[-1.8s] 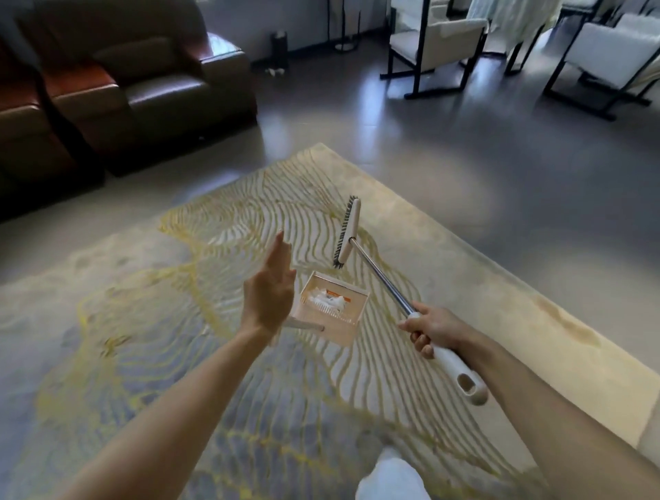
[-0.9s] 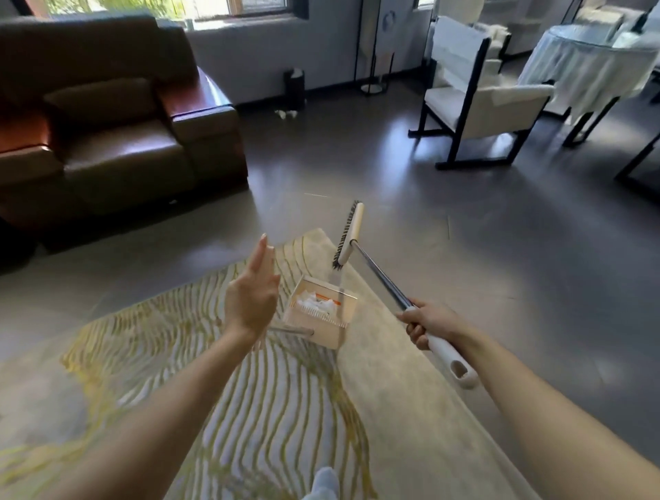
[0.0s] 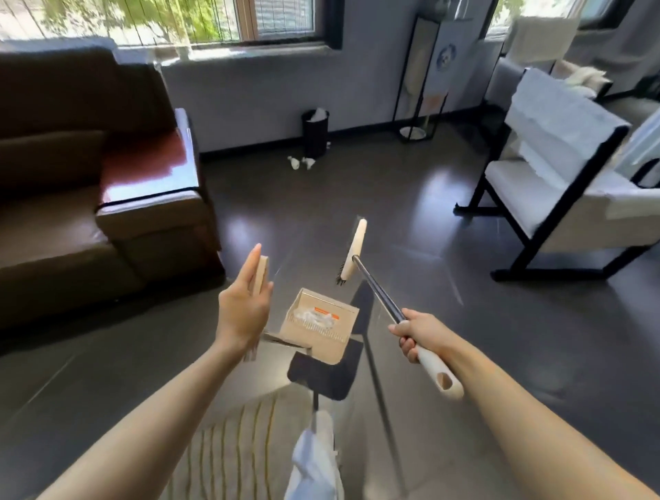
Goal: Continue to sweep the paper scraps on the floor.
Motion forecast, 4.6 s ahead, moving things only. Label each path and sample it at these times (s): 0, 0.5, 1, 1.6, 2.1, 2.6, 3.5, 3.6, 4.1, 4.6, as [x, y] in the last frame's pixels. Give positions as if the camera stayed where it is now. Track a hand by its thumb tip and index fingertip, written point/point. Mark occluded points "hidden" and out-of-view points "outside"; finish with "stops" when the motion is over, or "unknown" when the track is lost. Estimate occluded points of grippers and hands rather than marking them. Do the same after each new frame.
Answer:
broom with metal shaft and white grip: [379, 292] [364, 150] [365, 91] [371, 74] [364, 69] [361, 63] [374, 72] [373, 71] [369, 80] [373, 69]
beige long-handled dustpan: [318, 326] [332, 149] [343, 90] [358, 68] [361, 63] [352, 61] [359, 71] [359, 70] [364, 68] [366, 62]
bunch of white paper scraps: [313, 318] [330, 145] [341, 88] [356, 67] [358, 62] [350, 60] [357, 70] [357, 69] [362, 67] [364, 60]
left hand: [271, 280]/[256, 245] [311, 125]/[304, 104] [327, 76]/[320, 62] [346, 64]/[340, 53] [347, 63]/[340, 54] [343, 64]/[339, 49] [347, 70]/[340, 60] [347, 69]/[339, 59] [351, 69]/[345, 56] [358, 66]/[354, 50]
right hand: [390, 332]/[394, 313] [369, 160]/[374, 161] [373, 96]/[374, 100] [379, 75]/[379, 79] [373, 67]/[370, 72] [368, 64]/[367, 62] [384, 69]/[379, 74] [384, 68]/[379, 72] [379, 79]/[374, 84] [386, 69]/[381, 72]

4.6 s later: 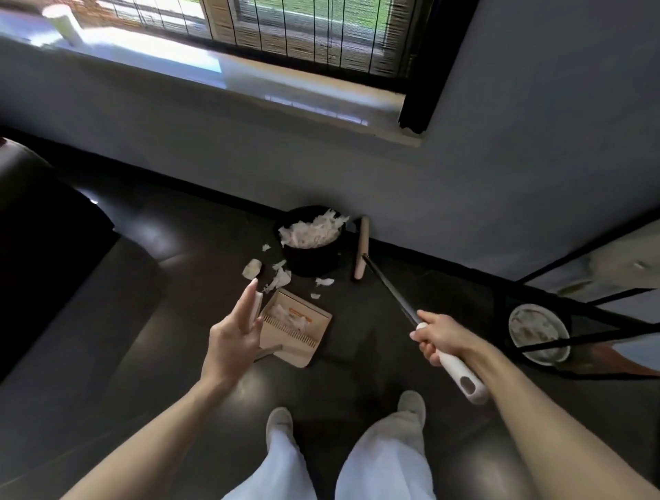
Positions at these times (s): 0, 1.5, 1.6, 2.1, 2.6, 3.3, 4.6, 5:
broom with metal shaft and white grip: [394, 292] [478, 263] [483, 256] [453, 313] [392, 359] [266, 363] [244, 330] [133, 352]
beige long-handled dustpan: [292, 328] [466, 303] [467, 308] [432, 342] [294, 430] [158, 405] [94, 317] outside
bunch of white paper scraps: [291, 318] [460, 296] [463, 299] [427, 334] [290, 418] [154, 391] [96, 307] outside
large torn white paper scrap: [279, 277] [279, 277] [279, 277] [279, 277] [279, 277] [279, 277] [279, 277] [226, 278]
thin white paper strip: hidden [368, 279] [365, 283] [365, 283] [328, 306] [287, 306] [269, 293] [210, 325]
left hand: [262, 320]/[256, 277] [415, 309]/[413, 267] [415, 309]/[415, 267] [373, 353]/[362, 313] [252, 415]/[234, 372] [75, 395]/[55, 351] [28, 288]/[26, 251] outside
right hand: [415, 338]/[419, 310] [525, 283]/[502, 266] [531, 277]/[508, 260] [485, 348]/[468, 319] [412, 402]/[406, 368] [269, 405]/[265, 394] [227, 375]/[255, 354] [106, 413]/[147, 383]

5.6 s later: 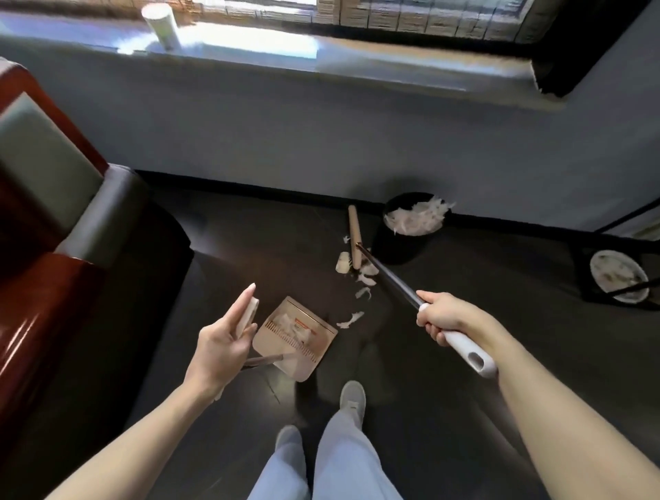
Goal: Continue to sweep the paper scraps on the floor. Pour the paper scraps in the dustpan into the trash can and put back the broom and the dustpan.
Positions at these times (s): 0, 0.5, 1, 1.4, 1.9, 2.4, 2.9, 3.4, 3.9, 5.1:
broom with metal shaft and white grip: [393, 279] [381, 240] [386, 303] [391, 265] [412, 303] [398, 342] [392, 322] [366, 290] [382, 363] [430, 429]
beige long-handled dustpan: [294, 339] [309, 299] [284, 343] [298, 342] [320, 327] [329, 313] [306, 319] [294, 313] [287, 344] [337, 370]
bunch of white paper scraps: [294, 330] [309, 292] [287, 334] [301, 333] [323, 318] [333, 306] [308, 309] [296, 303] [291, 334] [342, 359]
cream crumpled paper wad: [342, 263] [342, 263] [339, 312] [333, 299] [350, 296] [357, 286] [317, 281] [315, 273] hidden hidden
large torn white paper scrap: [368, 270] [368, 270] [366, 282] [369, 285] [379, 303] [367, 307] [310, 297] hidden hidden hidden
left hand: [256, 325]/[252, 278] [254, 306]/[249, 261] [247, 335]/[246, 291] [260, 325]/[260, 281] [284, 293]/[288, 253] [306, 265]/[313, 228] [274, 273]/[277, 234] [256, 274]/[254, 236] [260, 297]/[264, 258] [294, 335]/[298, 287]
right hand: [424, 321]/[415, 290] [414, 271]/[400, 249] [437, 345]/[413, 315] [425, 302]/[409, 276] [460, 353]/[437, 318] [425, 396]/[415, 355] [437, 384]/[417, 338] [397, 327]/[381, 297] [452, 442]/[422, 388] outside/[466, 462]

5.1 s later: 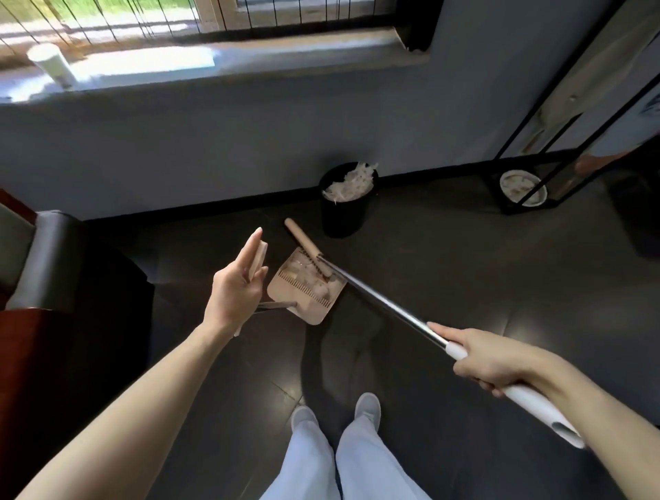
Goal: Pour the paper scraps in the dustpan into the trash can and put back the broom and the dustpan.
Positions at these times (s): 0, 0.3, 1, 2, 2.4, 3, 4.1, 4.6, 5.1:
broom with metal shaft and white grip: [390, 305] [423, 244] [483, 188] [484, 177] [489, 193] [500, 210] [510, 222] [488, 238] [485, 242]
beige long-handled dustpan: [306, 286] [327, 237] [370, 148] [366, 119] [378, 119] [392, 108] [406, 127] [415, 130] [421, 129]
bunch of white paper scraps: [307, 276] [330, 227] [381, 137] [378, 133] [393, 142] [397, 130] [407, 159] [351, 182] [351, 182]
left hand: [263, 271]/[254, 229] [265, 219]/[250, 167] [316, 126]/[333, 57] [407, 194]/[406, 131] [411, 184]/[422, 138] [410, 221]/[407, 201] [414, 251]/[407, 233] [415, 238]/[411, 220] [427, 227]/[422, 206]
right hand: [462, 365]/[422, 318] [484, 319]/[470, 268] [511, 246]/[504, 212] [483, 230]/[489, 202] [494, 248]/[496, 220] [510, 261]/[506, 233] [531, 267]/[520, 239] [507, 278]/[498, 253] [507, 281]/[494, 257]

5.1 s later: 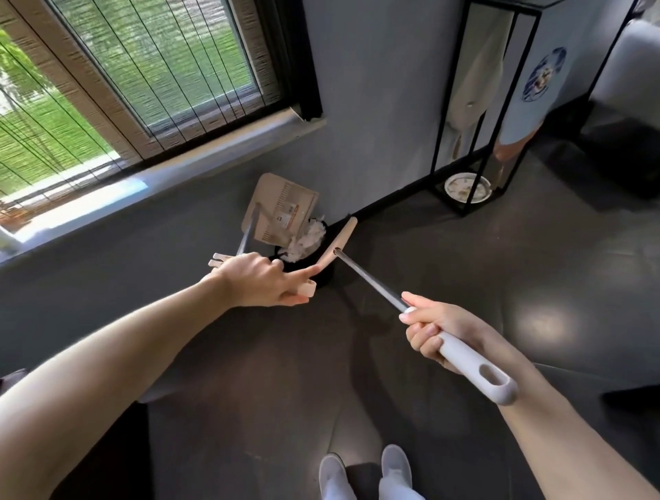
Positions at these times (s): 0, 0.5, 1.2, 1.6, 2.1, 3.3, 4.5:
broom with metal shaft and white grip: [375, 285] [364, 263] [234, 196] [184, 197] [167, 165] [188, 184] [186, 185]
beige long-handled dustpan: [279, 211] [250, 223] [164, 297] [112, 273] [159, 225] [180, 211] [174, 207]
left hand: [311, 294]/[315, 269] [252, 237]/[255, 171] [84, 190]/[64, 142] [81, 189]/[87, 157] [142, 184]/[155, 157] [173, 184]/[190, 163] [174, 181]/[179, 165]
right hand: [401, 317]/[393, 293] [382, 274]/[377, 269] [228, 142]/[197, 71] [214, 155]/[172, 92] [186, 154]/[153, 103] [199, 182]/[177, 148] [207, 169]/[200, 137]

